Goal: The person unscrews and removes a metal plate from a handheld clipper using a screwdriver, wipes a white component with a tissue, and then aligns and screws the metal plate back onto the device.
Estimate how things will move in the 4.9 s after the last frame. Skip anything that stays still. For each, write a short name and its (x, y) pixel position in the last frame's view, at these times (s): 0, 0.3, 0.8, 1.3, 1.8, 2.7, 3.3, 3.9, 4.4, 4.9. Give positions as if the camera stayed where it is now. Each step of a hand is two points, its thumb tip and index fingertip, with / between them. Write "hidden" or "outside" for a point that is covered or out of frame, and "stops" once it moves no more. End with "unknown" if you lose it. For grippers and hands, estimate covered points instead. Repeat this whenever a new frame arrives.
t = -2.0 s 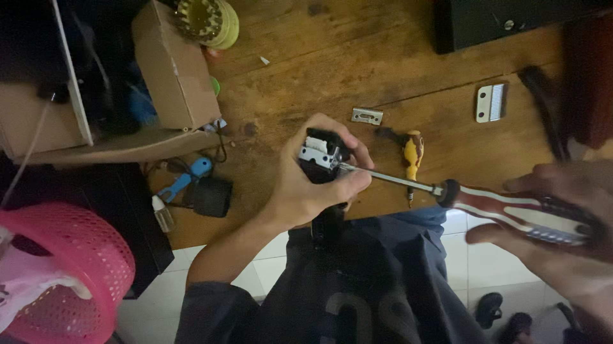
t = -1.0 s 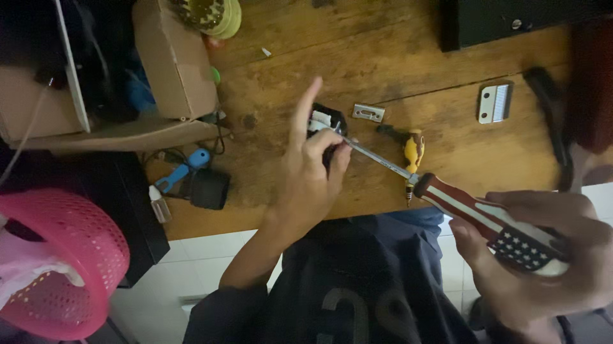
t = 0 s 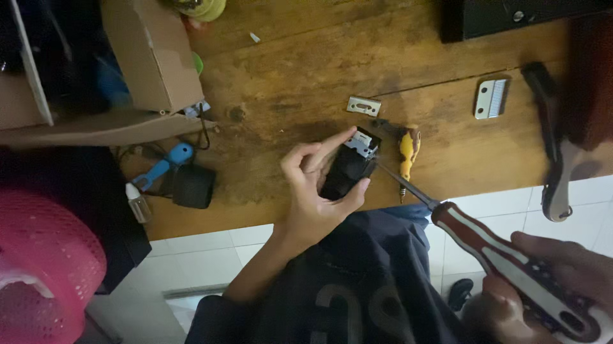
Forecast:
black hair clipper: (350, 166) (355, 167) (355, 171) (365, 169) stops
screwdriver with American flag handle: (467, 232) (459, 234) (443, 213) (451, 197) (480, 184) (483, 184) (478, 164) (461, 166) (451, 177) (454, 173)
left hand: (366, 182)/(322, 146) (368, 182)/(347, 142) (375, 173)/(349, 154) (381, 177)/(360, 146) stops
right hand: (512, 240)/(484, 269) (521, 243)/(516, 244) (469, 264)/(529, 227) (495, 253)/(482, 224) (475, 253)/(494, 218) (501, 253)/(516, 212) (519, 228)/(511, 201) (503, 224)/(500, 197) (452, 217)/(453, 189) (467, 222)/(467, 197)

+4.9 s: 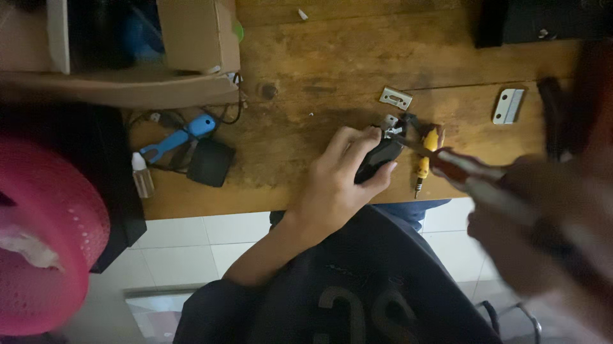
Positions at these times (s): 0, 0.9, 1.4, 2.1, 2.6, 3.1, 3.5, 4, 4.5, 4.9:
black hair clipper: (380, 157) (375, 145) stops
screwdriver with American flag handle: (460, 170) (443, 146) (449, 148) (449, 145) (447, 168) (451, 168) (469, 150) (462, 179) (464, 165) (462, 177)
left hand: (392, 166)/(379, 133) (403, 140)/(373, 130) (401, 142)/(385, 130) (400, 141)/(385, 131) (398, 145)/(385, 136) (396, 144)/(384, 135) stops
right hand: (469, 215)/(470, 193) (448, 186)/(451, 151) (443, 200)/(455, 149) (452, 204)/(479, 138) (457, 223)/(448, 191) (447, 215)/(442, 179) (456, 202)/(478, 142) (455, 267)/(443, 255) (457, 245)/(444, 235) (468, 262)/(458, 247)

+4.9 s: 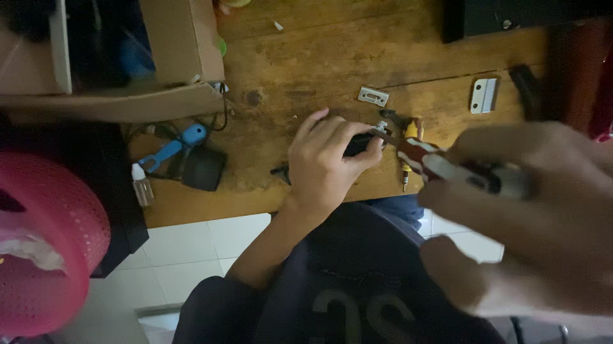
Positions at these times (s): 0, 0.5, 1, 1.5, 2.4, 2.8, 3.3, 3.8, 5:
screwdriver with American flag handle: (426, 161) (445, 130) (421, 161) (426, 143) (431, 143) (414, 153) (423, 155) (430, 148) (417, 159)
right hand: (442, 242)/(423, 224) (449, 153)/(482, 70) (429, 242)/(410, 235) (433, 189)/(428, 143) (428, 202)/(419, 185) (429, 237)/(406, 219) (423, 212)/(396, 188) (432, 222)/(437, 136) (446, 230)/(405, 219)

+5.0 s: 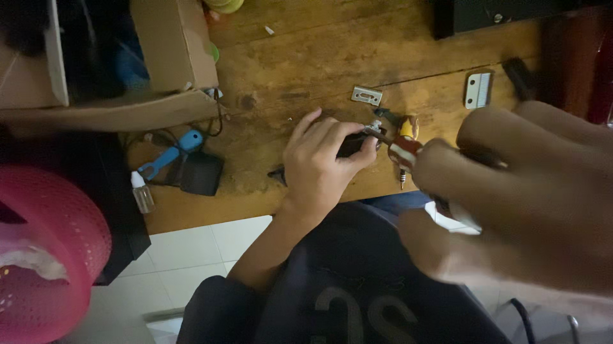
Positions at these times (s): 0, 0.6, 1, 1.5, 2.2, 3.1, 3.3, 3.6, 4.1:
black hair clipper: (351, 144) (351, 146) (351, 145) (347, 153) (347, 155) (345, 166) stops
screwdriver with American flag handle: (409, 153) (417, 140) (441, 152) (502, 151) (477, 175) (467, 169) (466, 170) (462, 169) (459, 172)
left hand: (369, 137)/(357, 129) (373, 136)/(357, 130) (382, 163)/(350, 115) (361, 166)/(333, 139) (374, 166)/(332, 109) (375, 182)/(328, 116) (375, 181)/(330, 116) (373, 182)/(329, 117) (375, 181)/(330, 123)
right hand: (441, 222)/(399, 213) (422, 191)/(408, 156) (448, 224)/(447, 201) (542, 195)/(540, 170) (552, 179)/(533, 169) (536, 180)/(514, 173) (534, 178)/(513, 172) (531, 179)/(508, 171) (528, 181)/(505, 176)

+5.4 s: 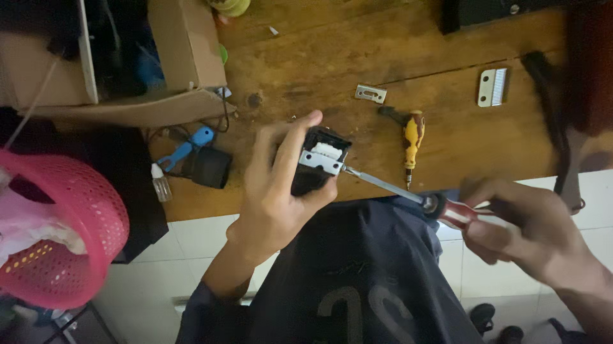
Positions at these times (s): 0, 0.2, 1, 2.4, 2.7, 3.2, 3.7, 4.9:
black hair clipper: (318, 165) (315, 162) (313, 160) (305, 153) (304, 142) (308, 149) (309, 153) (320, 185)
screwdriver with American flag handle: (447, 211) (437, 205) (430, 215) (432, 203) (435, 187) (433, 193) (431, 201) (459, 222)
left hand: (333, 172)/(311, 114) (337, 168)/(307, 110) (333, 169)/(314, 115) (328, 160)/(301, 106) (329, 151)/(300, 98) (331, 155)/(304, 104) (327, 162)/(305, 109) (339, 192)/(312, 133)
right hand: (468, 224)/(463, 211) (456, 223)/(448, 198) (433, 258)/(434, 210) (459, 223)/(476, 210) (460, 239)/(481, 183) (480, 210)/(463, 201) (473, 206)/(450, 213) (470, 234)/(461, 234)

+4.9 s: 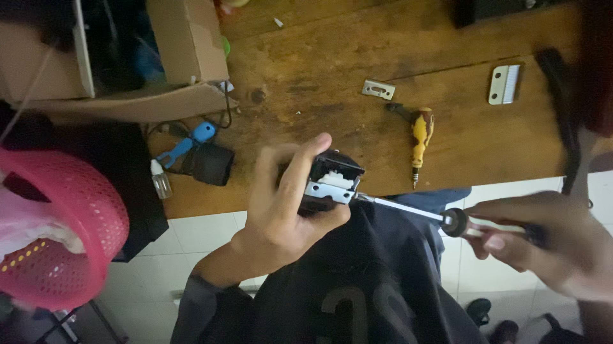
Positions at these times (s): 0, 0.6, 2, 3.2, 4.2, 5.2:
black hair clipper: (328, 189) (311, 191) (305, 181) (319, 167) (328, 191) (343, 203)
screwdriver with American flag handle: (464, 226) (468, 220) (474, 226) (470, 213) (490, 215) (515, 238)
left hand: (346, 196)/(322, 136) (342, 191)/(302, 135) (338, 188)/(304, 125) (346, 175)/(312, 113) (352, 198)/(316, 138) (367, 215)/(337, 147)
right hand: (475, 239)/(464, 237) (466, 237)/(485, 214) (482, 252)/(470, 222) (557, 221)/(504, 207) (512, 228)/(511, 208) (530, 248)/(547, 223)

